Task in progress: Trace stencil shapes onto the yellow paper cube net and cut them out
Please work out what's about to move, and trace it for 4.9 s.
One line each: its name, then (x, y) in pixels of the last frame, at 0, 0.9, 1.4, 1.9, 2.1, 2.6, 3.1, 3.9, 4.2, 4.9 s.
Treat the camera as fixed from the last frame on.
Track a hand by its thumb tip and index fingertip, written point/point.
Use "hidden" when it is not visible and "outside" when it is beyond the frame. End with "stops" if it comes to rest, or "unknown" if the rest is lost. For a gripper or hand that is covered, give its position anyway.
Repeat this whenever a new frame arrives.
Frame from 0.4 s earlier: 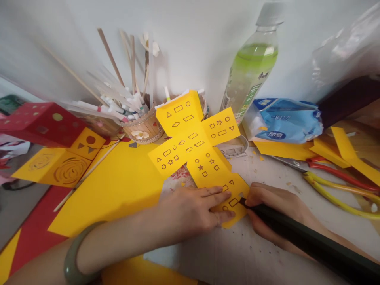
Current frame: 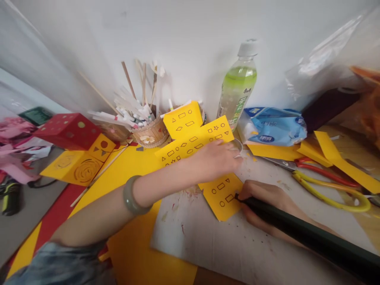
yellow paper cube net with drawn shapes: (199, 145) (191, 181) (193, 215) (191, 216) (191, 215) (191, 214) (192, 215) (192, 215) (192, 217) (192, 221)
dark green utility knife: (306, 235) (332, 210) (329, 208) (310, 213) (304, 208) (301, 209) (304, 213) (309, 218) (332, 205) (279, 163)
left hand: (231, 161)/(234, 164) (202, 160)/(204, 162) (219, 175)/(210, 176) (226, 187)/(236, 187) (228, 187)/(236, 186) (229, 184)/(238, 184) (228, 185)/(237, 185) (227, 186)/(237, 186) (225, 189)/(236, 186) (235, 186)/(237, 190)
right hand: (244, 203)/(246, 207) (252, 185)/(250, 186) (251, 185)/(249, 185) (251, 185)/(250, 185) (251, 186)/(249, 185) (252, 189)/(252, 190) (253, 190)/(256, 193) (256, 195)/(260, 197) (260, 191)/(260, 192) (279, 168)/(314, 184)

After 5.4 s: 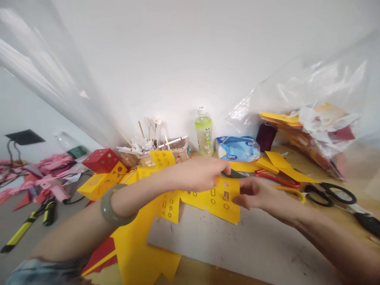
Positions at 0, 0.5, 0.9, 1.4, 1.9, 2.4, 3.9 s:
yellow paper cube net with drawn shapes: (187, 192) (196, 172) (179, 164) (175, 162) (179, 160) (185, 154) (197, 162)
left hand: (214, 177)/(228, 177) (204, 191)/(199, 211) (218, 187)/(217, 179) (224, 186)/(221, 178) (222, 193)/(220, 180) (222, 202)/(223, 186) (210, 194)/(209, 185)
right hand: (231, 203)/(233, 205) (227, 182)/(216, 176) (224, 180)/(223, 176) (233, 185)/(229, 183) (267, 152)/(262, 156) (249, 162)/(247, 164) (224, 182)/(225, 186)

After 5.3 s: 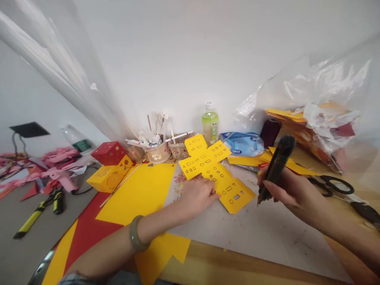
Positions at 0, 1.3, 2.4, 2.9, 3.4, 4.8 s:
yellow paper cube net with drawn shapes: (210, 166) (210, 165) (219, 163) (218, 163) (218, 164) (207, 167)
dark green utility knife: (275, 168) hidden (254, 182) (253, 182) (259, 192) (257, 195)
left hand: (218, 194)/(213, 197) (222, 211)/(232, 207) (217, 211)/(227, 211) (217, 210)/(227, 211) (216, 211)/(227, 211) (225, 227)/(230, 208)

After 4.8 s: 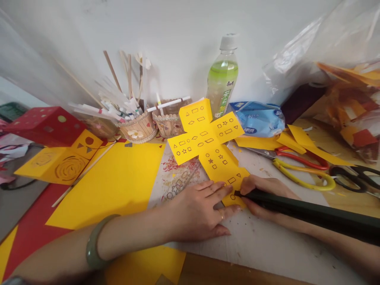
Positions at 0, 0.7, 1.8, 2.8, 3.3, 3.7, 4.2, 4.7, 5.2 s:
yellow paper cube net with drawn shapes: (209, 150) (188, 165) (181, 181) (180, 237) (182, 234) (182, 235) (182, 235) (201, 226) (200, 226)
dark green utility knife: (309, 213) (319, 223) (333, 221) (338, 205) (339, 203) (339, 203) (345, 208) (321, 180) (329, 186)
left hand: (232, 233)/(237, 206) (236, 233)/(238, 210) (218, 221)/(235, 209) (218, 209)/(235, 204) (219, 209)/(234, 206) (219, 210)/(231, 207) (222, 210)/(234, 205) (229, 197)/(237, 183) (227, 196)/(237, 185)
right hand: (244, 198)/(247, 200) (243, 199)/(246, 202) (246, 200)/(251, 202) (245, 201)/(250, 200) (247, 200)/(252, 201) (247, 200)/(253, 200) (246, 200)/(251, 201) (244, 175)/(247, 172) (245, 176)/(251, 176)

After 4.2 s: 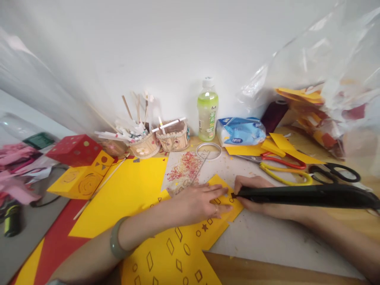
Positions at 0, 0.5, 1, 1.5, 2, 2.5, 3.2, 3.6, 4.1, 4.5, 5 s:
yellow paper cube net with drawn shapes: (187, 237) (203, 229) (202, 229) (211, 233) (244, 245) (244, 246) (244, 245) (244, 245) (277, 243) (277, 214) (276, 181)
dark green utility knife: (306, 196) (290, 176) (294, 180) (293, 183) (293, 178) (296, 183) (296, 181) (298, 181) (267, 161) (250, 163) (259, 165)
left hand: (219, 211)/(230, 207) (225, 199)/(231, 187) (223, 199)/(232, 189) (228, 202)/(232, 189) (221, 198)/(231, 190) (221, 197)/(230, 190) (220, 198)/(231, 190) (220, 197)/(230, 189) (229, 203)/(228, 188) unknown
right hand: (237, 199)/(242, 200) (234, 179)/(237, 176) (234, 179)/(239, 179) (234, 180)/(237, 179) (234, 180)/(238, 179) (235, 180)/(239, 179) (235, 180)/(239, 180) (235, 181)/(240, 179) (233, 179)/(236, 179) (224, 183)/(224, 180) (218, 180)/(219, 179)

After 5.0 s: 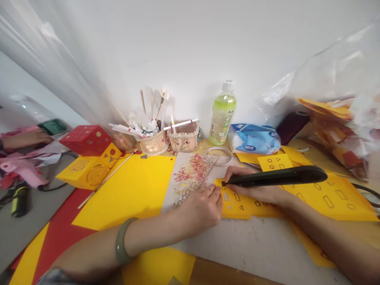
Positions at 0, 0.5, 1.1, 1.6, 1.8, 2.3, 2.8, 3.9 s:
yellow paper cube net with drawn shapes: (294, 196) (295, 194) (295, 193) (289, 216) (282, 216) (277, 213) stops
dark green utility knife: (276, 177) (280, 177) (296, 171) (288, 174) (283, 174) (274, 184) stops
left hand: (217, 203)/(220, 195) (216, 202)/(219, 196) (219, 206)/(221, 197) (223, 209)/(221, 201) (220, 203)/(222, 198) (222, 205)/(222, 199) stops
right hand: (228, 187)/(230, 186) (229, 186)/(231, 186) (234, 176)/(237, 175) (229, 185)/(232, 186) (229, 186)/(232, 187) (229, 188)/(230, 190) stops

